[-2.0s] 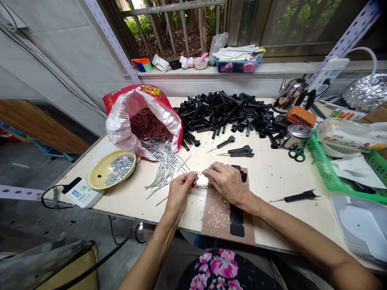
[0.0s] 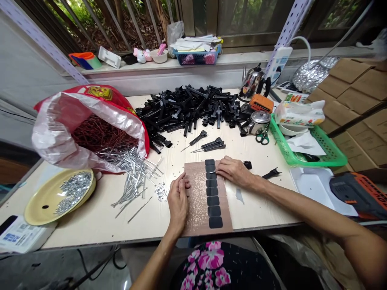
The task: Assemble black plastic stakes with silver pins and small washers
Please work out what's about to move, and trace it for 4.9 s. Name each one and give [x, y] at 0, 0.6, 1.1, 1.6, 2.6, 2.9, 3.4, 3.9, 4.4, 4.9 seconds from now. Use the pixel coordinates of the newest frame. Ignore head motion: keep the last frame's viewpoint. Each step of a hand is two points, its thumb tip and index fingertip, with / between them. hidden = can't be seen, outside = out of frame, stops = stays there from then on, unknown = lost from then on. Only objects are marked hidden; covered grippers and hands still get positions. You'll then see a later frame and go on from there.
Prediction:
black plastic stake with silver pin: [241, 166] [237, 180] [236, 187] [239, 188] [243, 185] [239, 185] [238, 187] [231, 184] [236, 184] [235, 179]
left hand: [184, 179]/[185, 172] [194, 208]/[198, 204] [191, 193]/[193, 195] [196, 191]/[196, 191] [200, 186]/[201, 188] [200, 185]/[201, 189] [203, 185]/[203, 189] [200, 182]/[204, 183] [194, 183]/[197, 180] [193, 182]/[197, 179]
right hand: [218, 169]/[217, 170] [219, 184]/[212, 182] [210, 193]/[205, 192] [209, 192]/[206, 190] [212, 187]/[210, 187] [211, 187]/[210, 185] [212, 186]/[211, 186] [214, 182]/[209, 181] [218, 186]/[216, 188] [217, 187]/[216, 188]

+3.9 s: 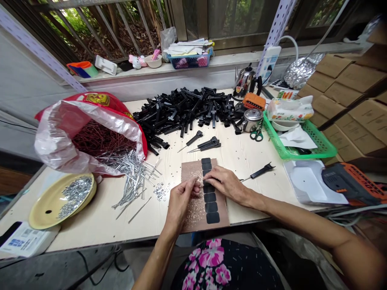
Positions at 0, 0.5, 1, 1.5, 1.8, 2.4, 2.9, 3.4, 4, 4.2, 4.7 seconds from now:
black plastic stake with silver pin: [227, 182] [232, 181] [231, 177] [233, 183] [246, 176] [246, 161] stops
black plastic stake with silver pin: [210, 147] [210, 147] [210, 147] [210, 147] [210, 147] [206, 147] [206, 139] [202, 175] [198, 178] [199, 178] [202, 178]
left hand: [195, 181]/[199, 182] [189, 182]/[193, 180] [189, 182]/[193, 179] [189, 182]/[192, 177] [187, 183]/[189, 177] [151, 180]/[154, 176] [165, 190]/[168, 188] [163, 187]/[166, 188] [156, 184]/[157, 184] [160, 185]/[159, 183] [166, 184]/[166, 183]
right hand: [209, 180]/[205, 180] [213, 184]/[212, 187] [212, 185]/[211, 186] [213, 191]/[211, 192] [224, 184]/[224, 185] [196, 149]/[196, 151] [195, 143]/[190, 142] [179, 179]/[176, 178] [170, 183]/[168, 182] [172, 183]/[171, 183] [176, 183]/[177, 182]

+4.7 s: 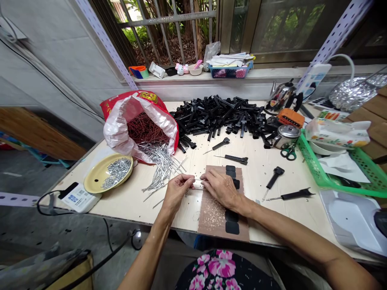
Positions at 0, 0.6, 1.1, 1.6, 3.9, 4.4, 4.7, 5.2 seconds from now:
black plastic stake with silver pin: [229, 182] [235, 180] [239, 178] [241, 181] [264, 171] [259, 193] [282, 175] [303, 179]
left hand: [195, 179]/[194, 179] [201, 177]/[199, 178] [205, 176]/[204, 175] [209, 173]/[207, 174] unknown
right hand: [204, 181]/[203, 180] [209, 179]/[207, 181] [213, 177]/[212, 178] [215, 176]/[215, 180] [240, 184]/[238, 189] [236, 201]/[236, 203] [252, 183]/[256, 185] [221, 155]/[222, 157]

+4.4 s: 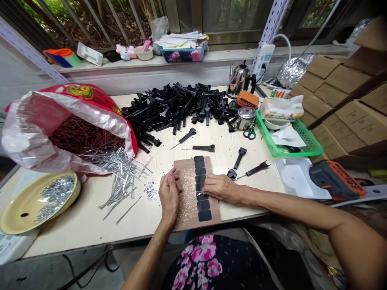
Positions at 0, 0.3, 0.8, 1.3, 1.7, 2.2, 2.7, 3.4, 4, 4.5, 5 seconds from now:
black plastic stake with silver pin: [226, 179] [244, 156] [260, 156] stops
black plastic stake with silver pin: [204, 148] [204, 148] [202, 148] [206, 153] [197, 174] [204, 175] [206, 177] [204, 178] [207, 176] [222, 172] [226, 156]
right hand: [204, 192]/[206, 194] [218, 171]/[222, 172] [188, 149]/[190, 151] [186, 155]/[182, 154] [170, 179]/[162, 177] [177, 177]/[173, 176] [180, 176]/[180, 178] [182, 174]/[181, 178] [187, 172]/[184, 175] [204, 175]/[204, 177] [206, 171]/[207, 175]

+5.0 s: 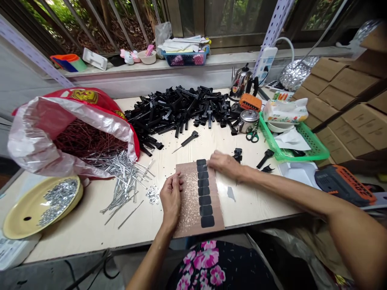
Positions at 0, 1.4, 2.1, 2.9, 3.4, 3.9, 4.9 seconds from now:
black plastic stake with silver pin: [230, 161] [244, 157] stops
black plastic stake with silver pin: [189, 139] [195, 140] [199, 181] [204, 182] [206, 181] [206, 183] [226, 167]
left hand: [178, 177]/[181, 174] [157, 191]/[160, 190] [157, 185]/[159, 184] [165, 183]/[165, 182] [170, 182]/[171, 181] [177, 181]/[177, 180] [176, 180]/[180, 174]
right hand: [209, 177]/[210, 181] [185, 143]/[178, 142] [172, 187]/[165, 183] [177, 184]/[178, 184] [181, 182]/[181, 183] [185, 181]/[183, 184] [211, 177]/[211, 182]

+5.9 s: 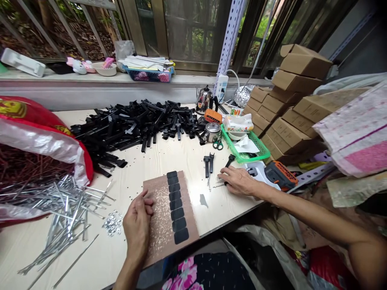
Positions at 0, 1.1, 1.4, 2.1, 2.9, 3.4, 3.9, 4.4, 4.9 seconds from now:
black plastic stake with silver pin: [207, 166] [204, 161] [221, 167] hidden hidden hidden hidden hidden hidden
black plastic stake with silver pin: [229, 162] [213, 164] [223, 169] hidden hidden hidden hidden hidden hidden
black plastic stake with silver pin: [212, 163] [209, 160] [222, 166] hidden hidden hidden hidden hidden hidden
black plastic stake with silver pin: [235, 180] [215, 170] [225, 171] hidden hidden hidden hidden hidden hidden
black plastic stake with silver pin: [251, 178] [221, 172] [227, 179] hidden hidden hidden hidden hidden hidden
handful of black plastic stakes: hidden hidden hidden hidden [153, 117] [145, 126] [151, 149] [145, 151] [151, 177]
left hand: [143, 198]/[152, 199] [141, 200]/[150, 196] [144, 199]/[152, 193] [143, 200]/[148, 195] [123, 166]/[122, 162] [114, 183]/[114, 181] [113, 184]/[111, 179] [119, 172]/[115, 160] [137, 189]/[143, 173]
right hand: [229, 183]/[220, 178] [204, 173]/[204, 176] [214, 170]/[209, 162] [251, 243]/[247, 240] [145, 113]/[149, 110] [132, 128]/[139, 119] [139, 148]/[140, 141] [134, 145]/[137, 144] [152, 170]/[147, 174]

